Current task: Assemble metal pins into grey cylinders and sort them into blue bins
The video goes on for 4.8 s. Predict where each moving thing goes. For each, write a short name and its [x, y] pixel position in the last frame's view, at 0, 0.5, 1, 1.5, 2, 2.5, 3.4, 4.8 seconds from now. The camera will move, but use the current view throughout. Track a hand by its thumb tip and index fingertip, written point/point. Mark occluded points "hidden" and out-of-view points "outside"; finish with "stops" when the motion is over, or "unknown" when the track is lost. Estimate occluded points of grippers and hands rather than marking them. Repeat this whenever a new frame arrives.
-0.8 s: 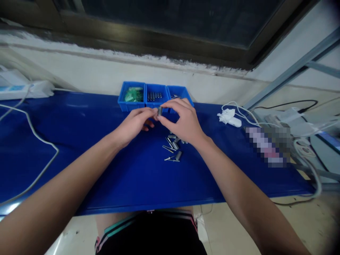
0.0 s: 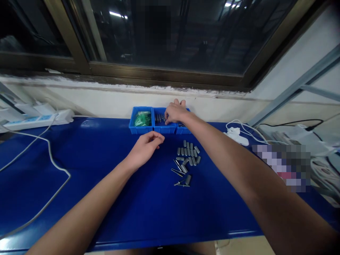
grey cylinder: [185, 143] [185, 143] [185, 143] [176, 141] [164, 138] [163, 140] [168, 120] hidden
left hand: [164, 138]/[164, 140] [165, 137]/[164, 140] [165, 138]/[164, 141] [168, 137]/[164, 140] [168, 138]/[164, 142] [168, 134]/[165, 141] [164, 134]/[167, 136] [174, 145]/[174, 147]
right hand: [166, 124]/[167, 121] [165, 122]/[166, 121] [179, 128]/[177, 132] [183, 142]/[178, 138] [166, 143]/[162, 133] [163, 142]/[160, 136] [169, 124]/[170, 120] [186, 145]/[183, 140]

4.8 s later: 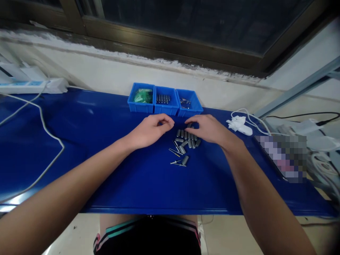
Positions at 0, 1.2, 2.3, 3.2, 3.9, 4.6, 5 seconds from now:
left hand: [174, 123]/[174, 126] [172, 118]/[169, 126] [179, 122]/[170, 127] [180, 122]/[169, 128] stops
right hand: [186, 128]/[184, 123] [170, 127]/[167, 117] [172, 128]/[169, 118] [172, 128]/[169, 119] [172, 129]/[169, 122] stops

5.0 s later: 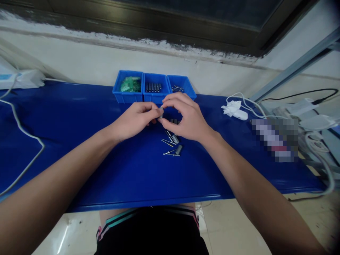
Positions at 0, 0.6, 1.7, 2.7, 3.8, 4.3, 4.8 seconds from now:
grey cylinder: [160, 113] [161, 114] [162, 102] hidden hidden hidden hidden
grey cylinder: hidden hidden hidden [192, 120] [192, 120] [193, 120] [180, 108]
left hand: [165, 112]/[159, 120] [168, 112]/[159, 120] [159, 92]/[157, 106] [155, 102]/[158, 103] [162, 112]/[163, 115] [161, 113]/[160, 114] [171, 124]/[169, 106]
right hand: [163, 119]/[160, 111] [162, 119]/[160, 112] [162, 107]/[160, 99] [164, 94]/[165, 88] [184, 105]/[190, 111] [192, 120]/[189, 117] [178, 106]/[180, 100]

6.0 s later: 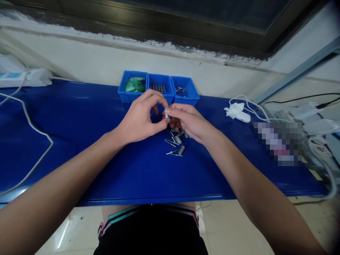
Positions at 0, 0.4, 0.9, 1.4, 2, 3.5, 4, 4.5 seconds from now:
grey cylinder: [167, 113] [165, 112] [164, 113] [171, 104] hidden hidden hidden hidden
grey cylinder: [188, 118] [188, 118] [188, 118] [188, 118] [188, 118] [188, 118] [181, 110] [168, 116]
left hand: [169, 120]/[167, 110] [168, 118]/[166, 107] [166, 119]/[164, 111] [171, 115]/[166, 93] [162, 115]/[161, 113] [163, 118]/[162, 115] [165, 119]/[165, 107] [168, 121]/[167, 113]
right hand: [161, 109]/[167, 118] [161, 109]/[165, 116] [159, 111]/[167, 120] [167, 99]/[168, 104] [157, 92]/[157, 90] [174, 101]/[178, 105] [179, 109]/[180, 106] [165, 112]/[168, 104]

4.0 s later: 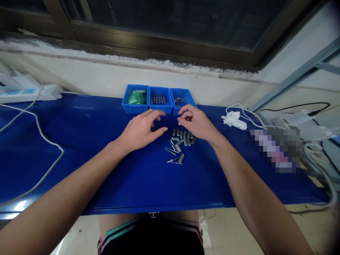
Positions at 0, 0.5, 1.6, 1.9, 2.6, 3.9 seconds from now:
grey cylinder: [180, 120] [168, 126] [161, 121] [166, 96] hidden hidden
left hand: [166, 129]/[165, 117] [168, 131]/[167, 123] [160, 126]/[162, 120] [163, 120]/[159, 114] [162, 124]/[162, 123] [163, 126]/[163, 125]
right hand: [178, 119]/[179, 116] [165, 123]/[168, 115] [158, 123]/[162, 124] [163, 97]/[167, 102] [162, 104]/[162, 101] [167, 86]/[164, 89]

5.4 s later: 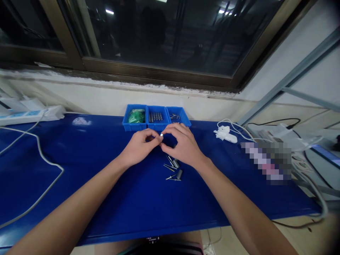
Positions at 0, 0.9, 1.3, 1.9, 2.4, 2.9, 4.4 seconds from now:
grey cylinder: [174, 146] [174, 146] [174, 146] [174, 146] [175, 147] [167, 140] [162, 141]
left hand: [163, 138]/[160, 142] [155, 131]/[153, 138] [158, 135]/[157, 141] [157, 140]/[159, 143] [159, 140]/[158, 142] [164, 134]/[159, 143] [168, 142]/[159, 146]
right hand: [163, 140]/[162, 136] [160, 125]/[160, 124] [159, 122]/[158, 124] [173, 139]/[175, 141] [176, 148]/[176, 145] [167, 143]/[167, 140] [163, 144]/[161, 139]

